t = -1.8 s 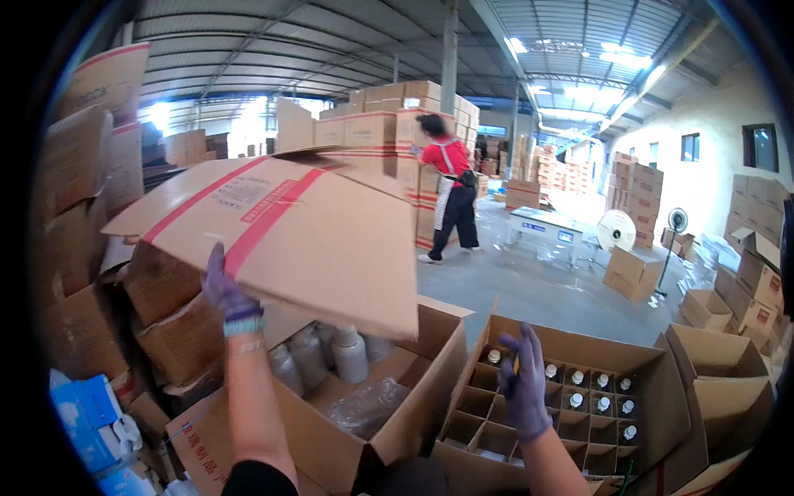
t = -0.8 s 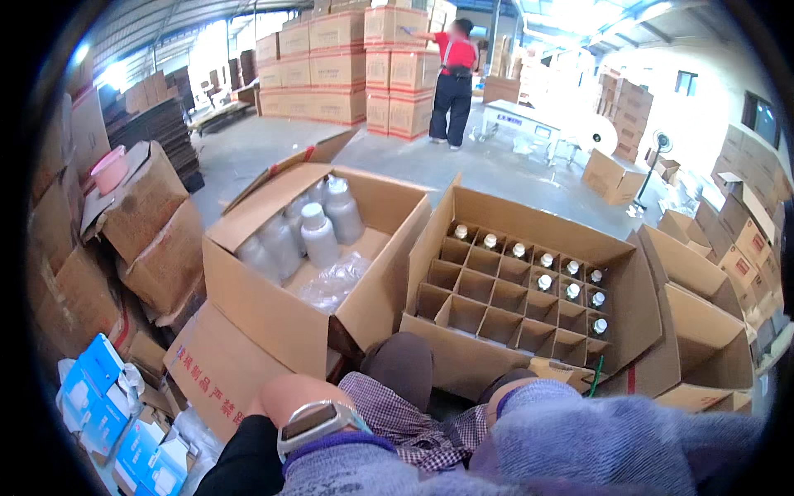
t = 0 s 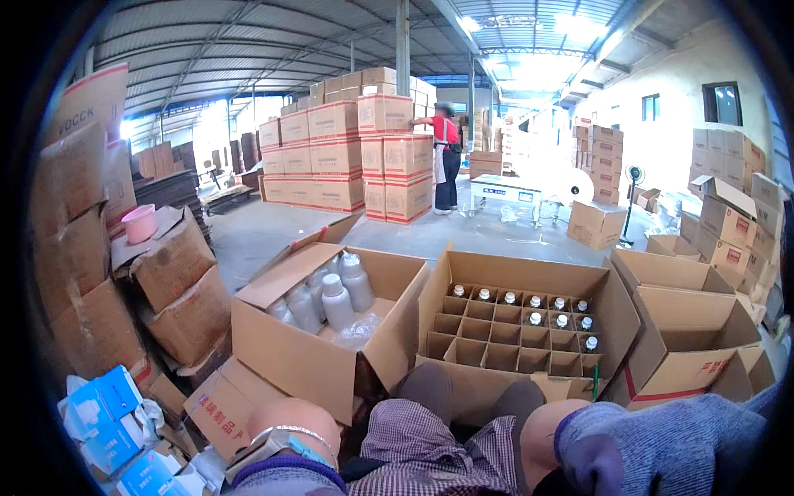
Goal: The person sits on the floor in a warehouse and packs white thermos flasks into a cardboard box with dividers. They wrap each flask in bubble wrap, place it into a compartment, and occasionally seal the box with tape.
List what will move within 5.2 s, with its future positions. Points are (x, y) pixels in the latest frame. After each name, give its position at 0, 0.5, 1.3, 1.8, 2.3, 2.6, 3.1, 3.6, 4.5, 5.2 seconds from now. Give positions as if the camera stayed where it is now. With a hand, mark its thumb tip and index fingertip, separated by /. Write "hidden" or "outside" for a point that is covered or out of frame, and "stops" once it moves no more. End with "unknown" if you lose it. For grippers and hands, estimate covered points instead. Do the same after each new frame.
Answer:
open cardboard box of white flasks: (329, 322) (329, 322) (329, 322) (329, 322) (329, 322) (332, 314) (298, 366) (281, 357) (273, 429) (287, 421)
left hand: (299, 458)/(340, 415) outside (381, 460)/(389, 440) (370, 467)/(377, 470) (373, 354)/(351, 332) (363, 349)/(355, 344) (214, 377)/(211, 378) (352, 362)/(351, 369) outside/(215, 494) outside/(186, 495)

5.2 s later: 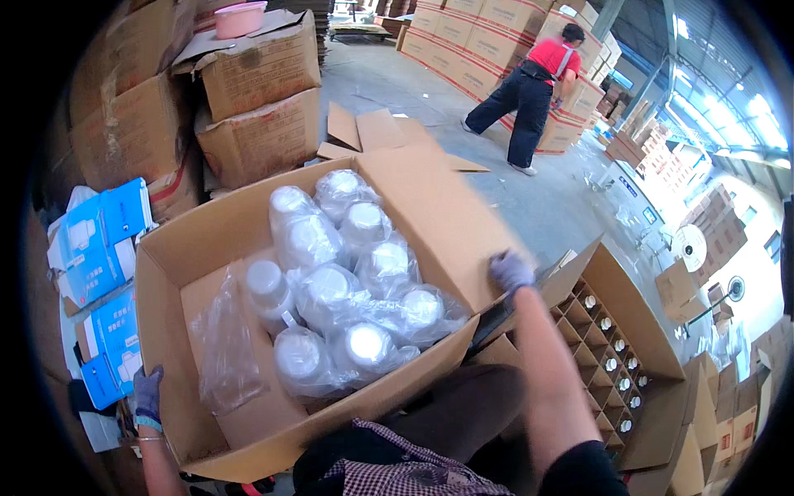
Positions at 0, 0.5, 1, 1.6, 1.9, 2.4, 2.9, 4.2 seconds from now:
open cardboard box of white flasks: (310, 310) (298, 291) (348, 284) stops
yellow and black utility knife: hidden (508, 344) outside hidden hidden hidden hidden hidden
white thermos flask with handle: (272, 301) (272, 301) (272, 301) (272, 301) (272, 301) (266, 284) (405, 318) (550, 376)
white thermos cup lid: (263, 279) (263, 279) (263, 279) (263, 279) (263, 279) (262, 273) (425, 291) (617, 412)
left hand: (159, 361)/(156, 355) (158, 320)/(134, 299) outside/(472, 467) (503, 457)/(504, 453) (481, 458)/(494, 448) (268, 289)/(235, 230) (365, 318)/(374, 213) (530, 355)/(514, 333)
right hand: (497, 266)/(504, 266) (503, 353)/(497, 349) outside/(547, 481) (448, 442)/(453, 427) (430, 463)/(430, 443) (456, 492)/(439, 482) (504, 444)/(561, 367) (585, 400)/(554, 401)

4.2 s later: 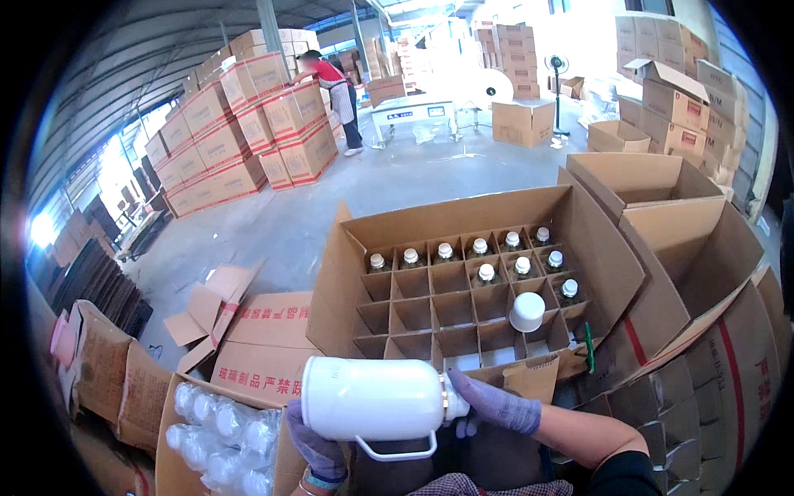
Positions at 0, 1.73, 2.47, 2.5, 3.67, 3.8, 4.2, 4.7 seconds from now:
white thermos flask with handle: (375, 399) (547, 312) (446, 465) (446, 464) (370, 479) (369, 461) (338, 403) (403, 456)
white thermos cup lid: (527, 311) (527, 311) (527, 311) (527, 311) (527, 311) (527, 311) (432, 390) hidden
silver glass thermos liner: (377, 263) (373, 252) hidden hidden outside (432, 474) (406, 474) (361, 470)
left hand: (306, 423)/(310, 401) (375, 265)/(346, 232) outside/(385, 481) outside/(397, 476) (313, 456)/(337, 441) (307, 457)/(326, 440) (293, 425)/(301, 405) outside
right hand: (446, 372)/(434, 393) (615, 330)/(610, 320) (482, 416)/(477, 406) (487, 413)/(480, 403) outside/(399, 470) (464, 331)/(460, 300) (454, 404)/(435, 365) (482, 441)/(447, 427)

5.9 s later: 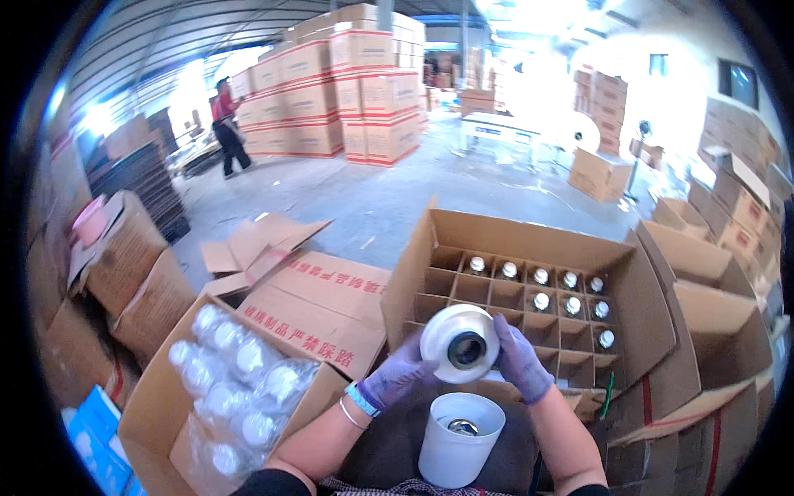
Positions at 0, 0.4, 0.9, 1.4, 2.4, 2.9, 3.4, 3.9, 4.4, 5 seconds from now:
white thermos flask with handle: (459, 441) (459, 441) (459, 441) (459, 441) (457, 454) (422, 466) (449, 474) (433, 486) outside (452, 451)
round white thermos base with black center: (460, 345) (475, 363) (512, 380) (490, 406) (465, 406) (454, 470) (467, 455) (477, 493) outside (467, 422)
left hand: (442, 364)/(446, 331) (479, 406)/(487, 376) (508, 431)/(502, 372) (469, 447)/(484, 401) (485, 451)/(490, 420) (460, 424)/(470, 399) (414, 465)/(428, 436) (411, 466)/(423, 445) (404, 488)/(414, 455) (413, 463)/(427, 441)
right hand: (495, 320)/(473, 327) (487, 377)/(494, 343) (508, 380)/(509, 359) (527, 389)/(525, 370) (483, 397)/(461, 401) outside/(444, 471) (440, 461)/(457, 419) outside/(419, 479) outside/(396, 495) (602, 383)/(610, 386)

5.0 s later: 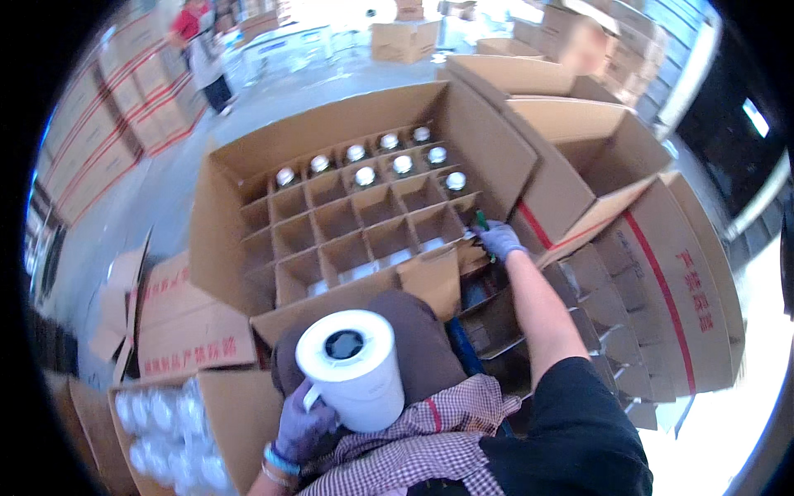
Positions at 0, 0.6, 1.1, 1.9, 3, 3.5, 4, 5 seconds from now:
white thermos flask with handle: (357, 378) (380, 421) (385, 413) (355, 375) hidden (347, 373) (347, 373) (473, 302)
round white thermos base with black center: (345, 345) (384, 405) (398, 414) (331, 345) hidden (329, 337) (329, 337) hidden
green-handled tool: (483, 226) (453, 396) (414, 414) (481, 206) (482, 231) stops
clear plastic bag: outside outside outside outside (120, 453) (294, 233) (296, 265) (485, 303)
left hand: (334, 410)/(333, 380) (342, 397)/(355, 374) (360, 400)/(370, 371) (358, 414)/(330, 377) (80, 401)/(81, 389) (203, 179)/(234, 162) (253, 273)/(248, 258) (475, 392)/(472, 380)
right hand: (479, 228)/(490, 228) (446, 402)/(420, 413) (418, 401)/(414, 385) (474, 208)/(483, 206) (258, 477)/(196, 455) (327, 237)/(315, 213) (358, 258)/(355, 241) (473, 370)/(526, 316)

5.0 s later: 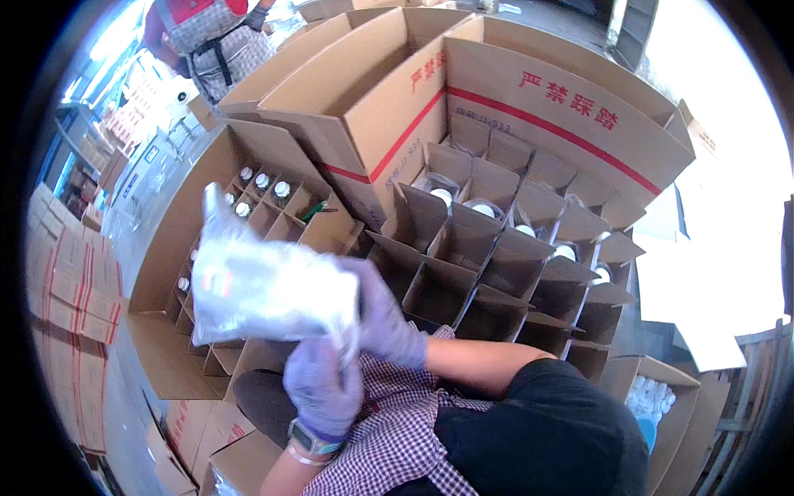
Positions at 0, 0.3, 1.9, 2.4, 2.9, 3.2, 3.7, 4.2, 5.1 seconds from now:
white thermos flask with handle: (275, 291) (429, 208) hidden hidden hidden hidden hidden hidden hidden
white thermos cup lid: hidden hidden hidden (283, 353) (204, 336) (231, 281) stops
clear plastic bag: (273, 288) (422, 211) hidden hidden hidden hidden hidden hidden hidden
second white thermos flask with handle: hidden hidden hidden (294, 395) (290, 445) (258, 434) (260, 389) (292, 341) (396, 272)
second round white thermos base with black center: hidden hidden hidden hidden hidden hidden hidden (203, 390) (215, 334)
left hand: (343, 358)/(331, 349) (344, 386)/(332, 353) unknown
right hand: (323, 341)/(336, 267) (456, 233)/(479, 202) (177, 352)/(169, 334) (279, 348)/(280, 327) (231, 341)/(188, 325) (218, 321)/(208, 303) (272, 390)/(211, 386) (322, 331)/(280, 314) (423, 252)/(420, 220)

